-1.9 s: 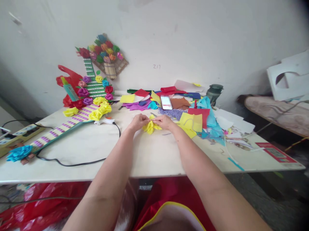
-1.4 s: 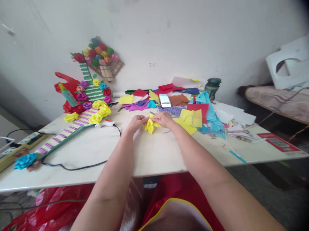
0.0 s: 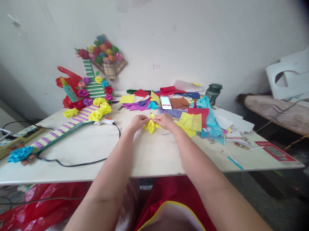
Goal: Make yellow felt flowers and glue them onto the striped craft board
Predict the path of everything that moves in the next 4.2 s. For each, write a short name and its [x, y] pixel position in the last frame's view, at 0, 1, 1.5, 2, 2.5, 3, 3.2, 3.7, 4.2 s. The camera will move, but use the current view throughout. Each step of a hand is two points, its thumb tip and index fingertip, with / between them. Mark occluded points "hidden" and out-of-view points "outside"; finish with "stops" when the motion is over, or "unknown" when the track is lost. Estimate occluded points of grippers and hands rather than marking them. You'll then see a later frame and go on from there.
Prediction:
left hand: [150, 120]/[149, 123] [148, 121]/[147, 124] [150, 121]/[149, 123] [148, 118]/[147, 122] [151, 123]/[152, 116] [151, 122]/[151, 117] [151, 122]/[151, 117] [150, 121]/[150, 116] [148, 120]/[149, 115]

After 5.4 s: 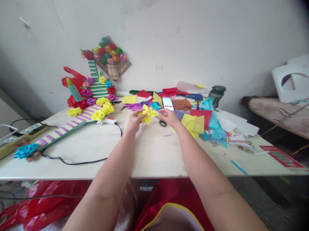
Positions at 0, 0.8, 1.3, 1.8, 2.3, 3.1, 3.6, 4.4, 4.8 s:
yellow felt flower: [148, 115] [153, 118] [153, 120] [154, 125] [157, 130] [152, 120] [152, 123] [153, 127] [155, 129]
left hand: [146, 115]/[144, 111] [148, 115]/[148, 110] [149, 115]/[150, 111] [152, 118]/[153, 116] [156, 123]/[155, 124] [147, 116]/[146, 117] [151, 115]/[149, 113] [152, 118]/[152, 117] [155, 122]/[153, 123]
right hand: [158, 115]/[158, 113] [160, 114]/[160, 114] [159, 116]/[157, 115] [158, 116]/[156, 113] [156, 119]/[152, 116] [159, 117]/[160, 117] [159, 117]/[159, 117] [157, 118]/[157, 118] [156, 118]/[156, 119]

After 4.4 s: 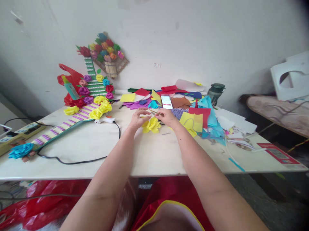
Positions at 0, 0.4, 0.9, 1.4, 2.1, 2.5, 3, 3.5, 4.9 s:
left hand: [151, 116]/[150, 115] [153, 120]/[151, 121] [152, 121]/[149, 124] [151, 120]/[151, 122] stops

